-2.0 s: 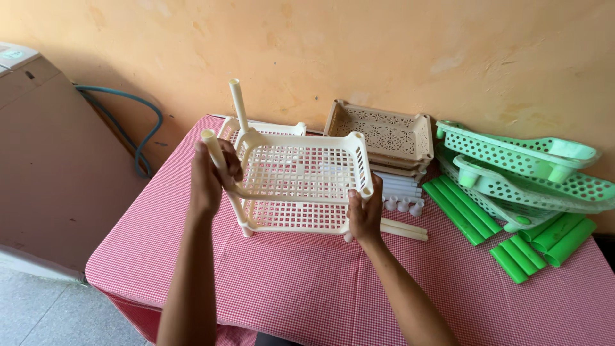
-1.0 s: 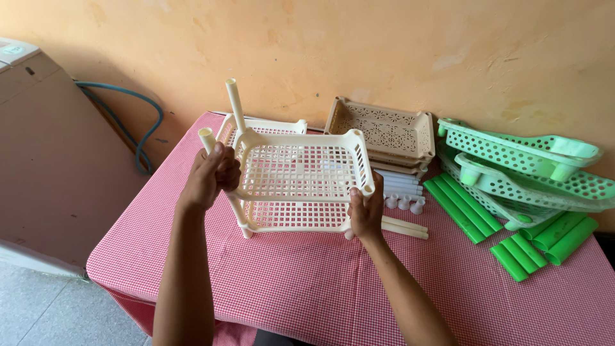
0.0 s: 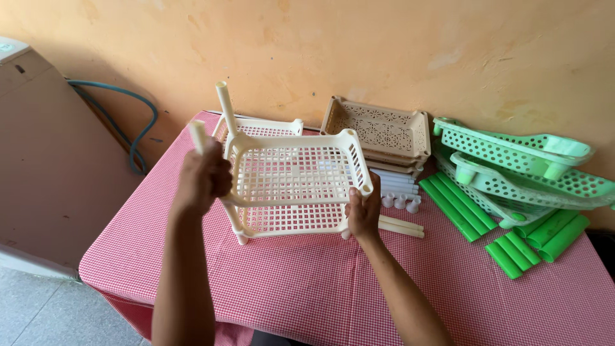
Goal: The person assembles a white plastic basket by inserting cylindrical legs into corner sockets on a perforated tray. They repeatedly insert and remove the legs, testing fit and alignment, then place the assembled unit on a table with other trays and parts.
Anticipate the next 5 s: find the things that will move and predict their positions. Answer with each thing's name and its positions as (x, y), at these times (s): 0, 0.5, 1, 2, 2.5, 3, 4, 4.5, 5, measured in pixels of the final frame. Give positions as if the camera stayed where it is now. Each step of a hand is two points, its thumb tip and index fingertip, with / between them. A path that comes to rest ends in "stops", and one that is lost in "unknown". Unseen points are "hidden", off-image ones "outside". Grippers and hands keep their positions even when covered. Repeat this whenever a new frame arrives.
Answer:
cream cylindrical leg: (205, 149) (316, 206) (395, 246) (404, 234) stops
left hand: (208, 136)/(209, 169) (318, 210)/(320, 211) (391, 255)/(388, 246) (398, 249)/(403, 239) (214, 117)/(192, 101) (235, 102)/(239, 106) (243, 100)/(228, 99) (233, 87)/(228, 114) (246, 102)/(228, 104)
right hand: (354, 189)/(358, 174) (372, 191)/(366, 170) (544, 181)/(488, 167) (534, 177)/(476, 170) (412, 177)/(405, 167) (350, 188)/(363, 169) stops

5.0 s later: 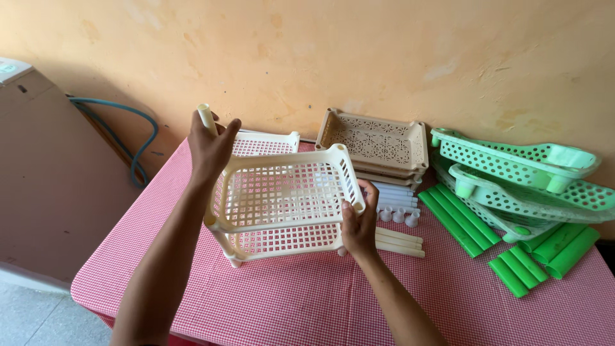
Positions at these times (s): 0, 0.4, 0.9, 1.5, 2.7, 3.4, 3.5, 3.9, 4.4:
cream cylindrical leg: (211, 128) (203, 134) (207, 132) (200, 138) (196, 139) (196, 137) (197, 137) (195, 137) (195, 130)
left hand: (236, 120)/(218, 123) (210, 110)/(213, 137) (220, 113)/(211, 134) (206, 112)/(211, 139) (203, 118)/(209, 145) (225, 132)/(204, 130) (216, 128)/(203, 131) (200, 113)/(207, 144) (200, 110)/(197, 138)

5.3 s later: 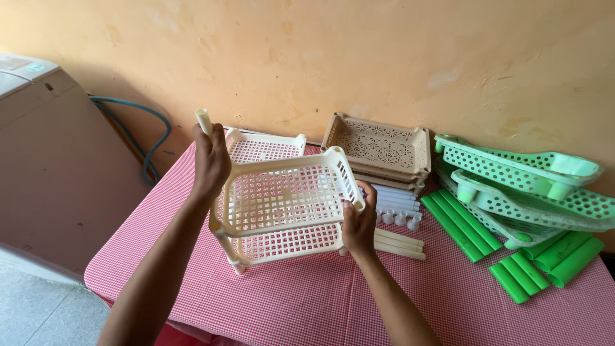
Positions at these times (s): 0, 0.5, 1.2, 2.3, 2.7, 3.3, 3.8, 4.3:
cream cylindrical leg: (209, 133) (206, 129) (213, 100) (412, 259) stops
left hand: (218, 125)/(216, 130) (211, 117)/(216, 117) (214, 96)/(216, 92) (338, 235)/(327, 203) (332, 250)/(325, 219) (340, 241)/(330, 214) (361, 227)/(348, 213) (358, 229)/(345, 221)
right hand: (347, 203)/(355, 185) (347, 204)/(355, 185) (346, 200)/(354, 182) (423, 273)/(423, 260) (422, 275)/(425, 263) (395, 255)/(400, 245) (373, 215)/(355, 212) (371, 219)/(357, 233)

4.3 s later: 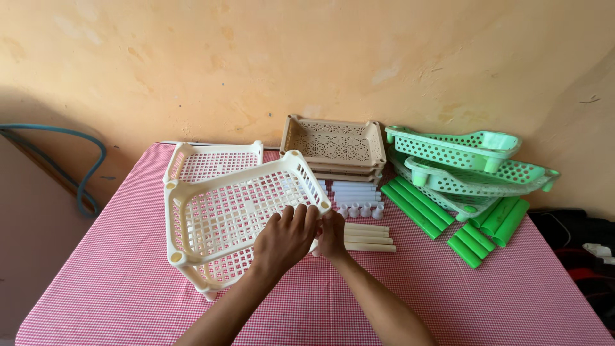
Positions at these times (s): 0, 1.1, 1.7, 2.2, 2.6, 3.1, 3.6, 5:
white perforated tray: (246, 209) (254, 220) (250, 221) (246, 229) (204, 244) (210, 230) (215, 234) (232, 232)
white perforated tray with legs: (246, 252) (268, 262) (261, 264) (253, 272) (220, 280) (219, 275) (219, 279) (232, 275)
left hand: (316, 224)/(302, 218) (283, 281)/(273, 265) (267, 292)/(258, 267) (257, 295)/(242, 291) (118, 288)/(103, 274) (123, 236)/(120, 211) (130, 223)/(132, 206) (80, 234)/(118, 221)
right hand: (327, 212)/(315, 227) (324, 219)/(319, 208) (340, 218)/(322, 233) (346, 250)/(316, 257) (281, 330)/(268, 315) (302, 210)/(285, 201) (306, 220)/(290, 228) (312, 286)/(296, 291)

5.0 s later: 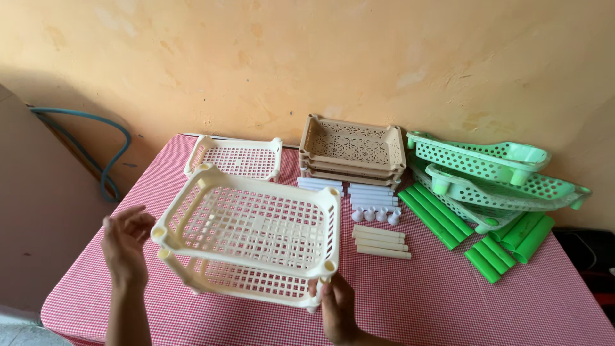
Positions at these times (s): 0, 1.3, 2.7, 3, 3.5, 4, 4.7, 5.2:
white perforated tray: (253, 226) (267, 209) (279, 208) (282, 210) (241, 122) (229, 139) (236, 149) (237, 149)
white perforated tray with legs: (258, 269) (276, 258) (273, 256) (272, 257) (280, 259) (301, 279) stops
cream cylindrical leg: hidden hidden hidden hidden (354, 238) (383, 255) stops
left hand: (111, 218)/(146, 208) (198, 189)/(208, 188) (215, 192)/(188, 184) (248, 223)/(252, 212) (199, 151)/(198, 149) (224, 158)/(219, 157) (232, 173)/(225, 170) (203, 194)/(199, 191)
right hand: (329, 285)/(313, 288) (344, 224)/(336, 222) (345, 217)/(329, 233) (340, 219)/(327, 214) (362, 224)/(351, 241) (389, 239)/(381, 256) (384, 244)/(381, 260) (373, 247)/(370, 260)

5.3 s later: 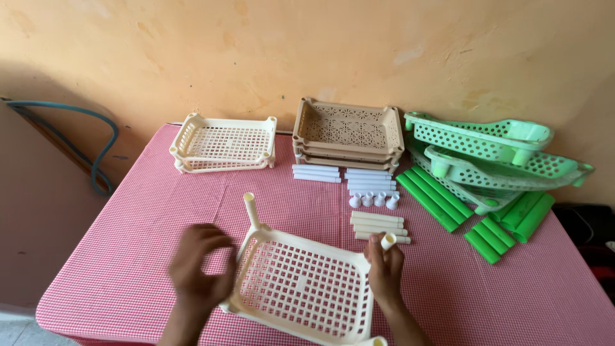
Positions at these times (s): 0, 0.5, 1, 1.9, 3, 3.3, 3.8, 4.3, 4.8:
white perforated tray with legs: (302, 284) (270, 251) (264, 249) (264, 250) (259, 249) stops
cream cylindrical leg: (383, 247) (348, 217) (340, 212) stops
left hand: (238, 242)/(234, 239) (308, 233)/(305, 213) (322, 218)/(309, 229) (323, 217)/(312, 230) stops
right hand: (374, 240)/(371, 254) (341, 209)/(339, 225) (329, 201)/(329, 221) (324, 210)/(328, 219) (325, 212)/(325, 224) (326, 202)/(330, 228) (323, 211)/(338, 225) (328, 200)/(329, 226) (329, 206)/(339, 223)

